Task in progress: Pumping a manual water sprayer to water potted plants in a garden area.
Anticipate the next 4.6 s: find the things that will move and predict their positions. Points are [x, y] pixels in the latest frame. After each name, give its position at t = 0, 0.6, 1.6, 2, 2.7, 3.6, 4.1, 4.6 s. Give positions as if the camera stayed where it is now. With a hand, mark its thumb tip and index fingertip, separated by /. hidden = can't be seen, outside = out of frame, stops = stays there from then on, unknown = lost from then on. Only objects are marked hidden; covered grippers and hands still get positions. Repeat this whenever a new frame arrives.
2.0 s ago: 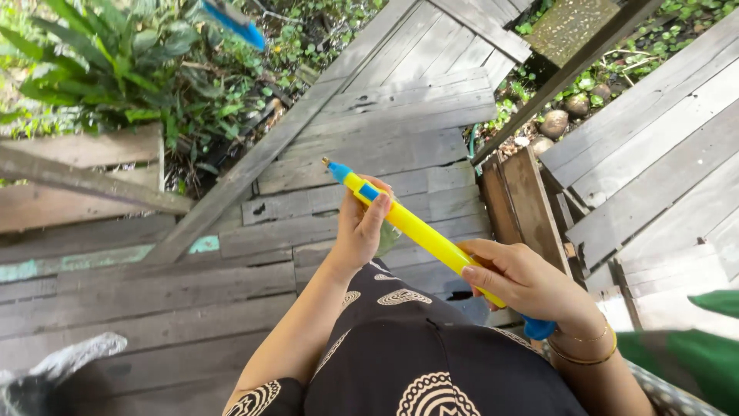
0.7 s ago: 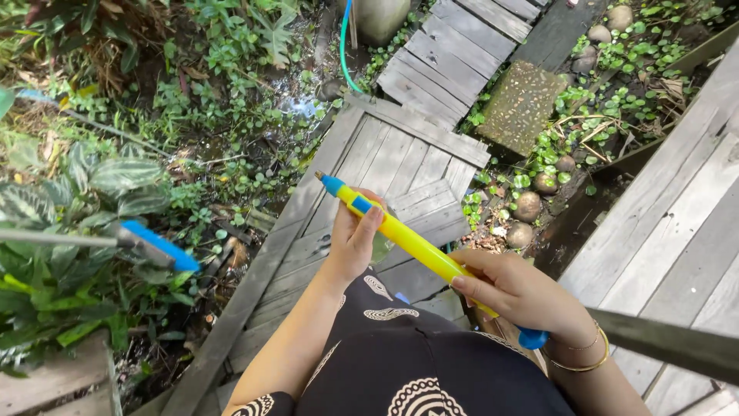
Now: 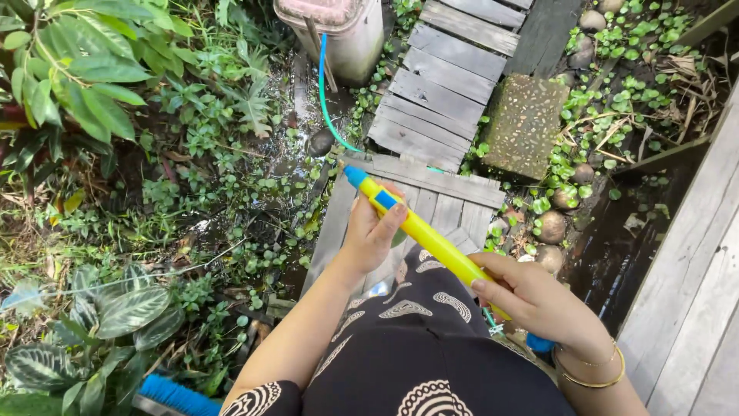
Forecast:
yellow and blue pump sprayer with green bottle: [436, 245] [502, 33] outside outside outside outside outside outside
left hand: [403, 206]/[400, 198] [463, 2]/[461, 10] outside outside outside outside outside outside
right hand: [475, 285]/[462, 278] [542, 46]/[522, 54] outside outside outside outside outside outside

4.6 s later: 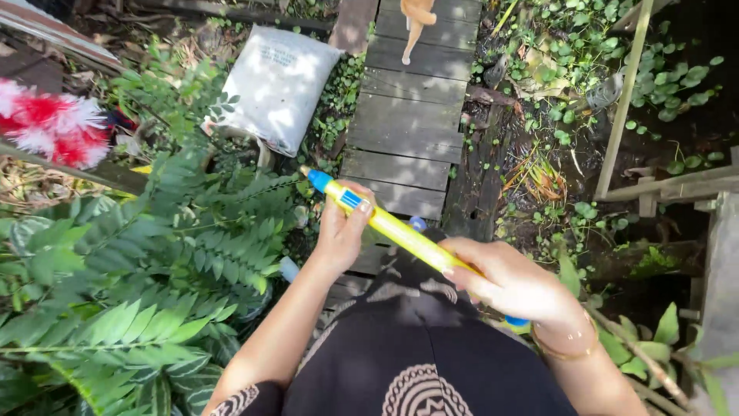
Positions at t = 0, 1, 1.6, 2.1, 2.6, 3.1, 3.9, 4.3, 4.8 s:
yellow and blue pump sprayer with green bottle: [409, 239] outside outside outside outside outside outside outside outside
left hand: [368, 202]/[366, 193] outside outside outside outside outside outside outside outside
right hand: [449, 271]/[432, 261] outside outside outside outside outside outside outside outside

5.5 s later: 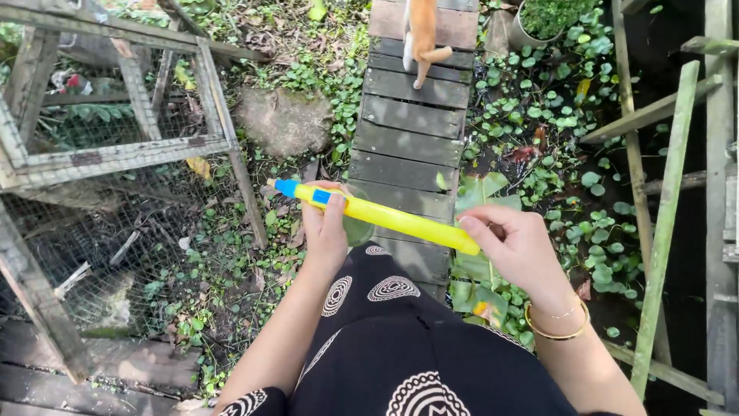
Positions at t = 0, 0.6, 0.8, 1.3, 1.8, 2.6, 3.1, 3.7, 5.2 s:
yellow and blue pump sprayer with green bottle: [393, 220] [403, 104] [392, 54] outside outside outside outside outside outside
left hand: [337, 193]/[335, 188] [354, 76]/[352, 76] [341, 33]/[336, 29] outside outside outside outside outside outside
right hand: [465, 223]/[456, 221] [471, 105]/[463, 106] [496, 55]/[490, 53] outside outside outside outside outside outside

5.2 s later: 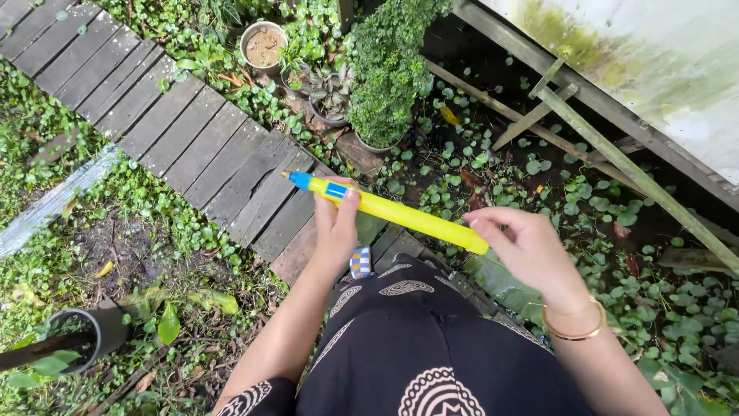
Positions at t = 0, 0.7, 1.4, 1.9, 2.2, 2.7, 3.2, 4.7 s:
yellow and blue pump sprayer with green bottle: [402, 215] [377, 198] [390, 198] [438, 198] [434, 199] [424, 203] [427, 215] [414, 200]
left hand: [350, 191]/[347, 183] [325, 177]/[324, 171] [346, 164]/[346, 160] [420, 155]/[418, 151] [413, 158]/[415, 155] [404, 163]/[406, 162] [407, 179]/[410, 178] [394, 164]/[397, 163]
right hand: [478, 222]/[468, 216] [449, 202]/[440, 192] [453, 226]/[440, 215] [435, 198]/[420, 189] [425, 192]/[415, 186] [411, 192]/[405, 191] [414, 204]/[408, 205] [401, 191]/[394, 191]

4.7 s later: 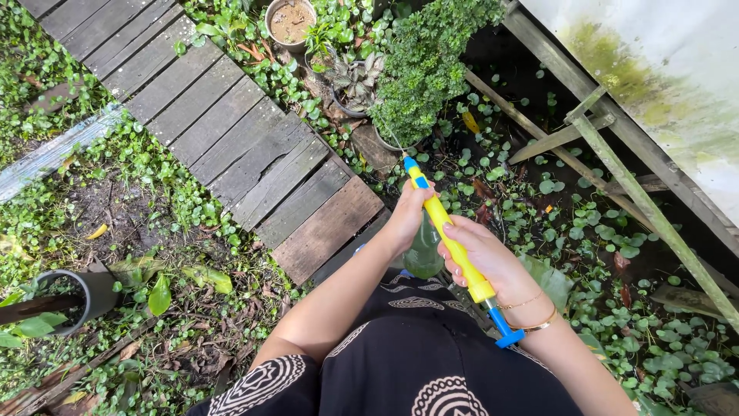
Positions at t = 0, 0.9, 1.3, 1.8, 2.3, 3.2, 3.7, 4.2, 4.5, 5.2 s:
yellow and blue pump sprayer with green bottle: [448, 232] [439, 207] [436, 204] [436, 202] [435, 206] [437, 207] [435, 206] stops
left hand: [431, 189]/[432, 185] [424, 165]/[424, 162] stops
right hand: [441, 226]/[430, 221] [431, 195]/[421, 193] stops

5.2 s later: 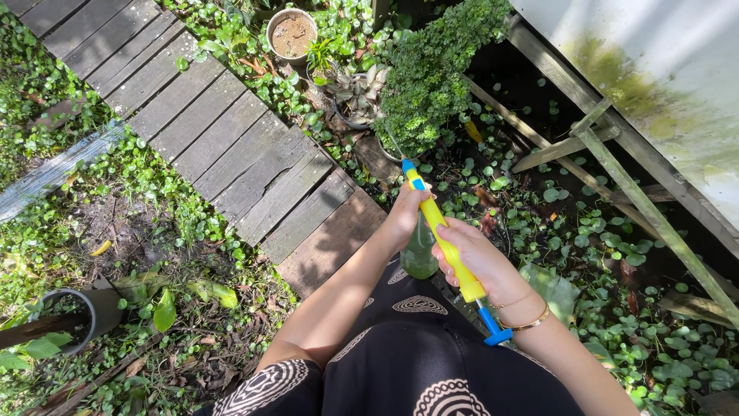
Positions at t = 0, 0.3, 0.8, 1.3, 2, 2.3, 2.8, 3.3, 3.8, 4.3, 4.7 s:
yellow and blue pump sprayer with green bottle: [442, 233] [443, 234] [456, 250] [475, 261] [474, 272] [480, 277] [481, 285] [487, 292] [498, 293] [489, 290] [496, 290]
left hand: [428, 193]/[429, 188] [428, 194]/[428, 189] [444, 209]/[443, 206] [463, 220]/[462, 218] [459, 228]/[458, 226] [467, 234]/[466, 231] [465, 242]/[466, 238] [468, 249]/[468, 244] [480, 248]/[480, 244] [469, 244]/[469, 241] [477, 245]/[476, 242]
right hand: [436, 227]/[427, 223] [436, 228]/[426, 223] [452, 244]/[443, 238] [470, 256]/[461, 248] [471, 267]/[461, 260] [478, 272]/[467, 263] [481, 283]/[470, 273] [485, 291]/[475, 280] [498, 292]/[485, 281] [490, 290]/[477, 281] [496, 289]/[484, 279]

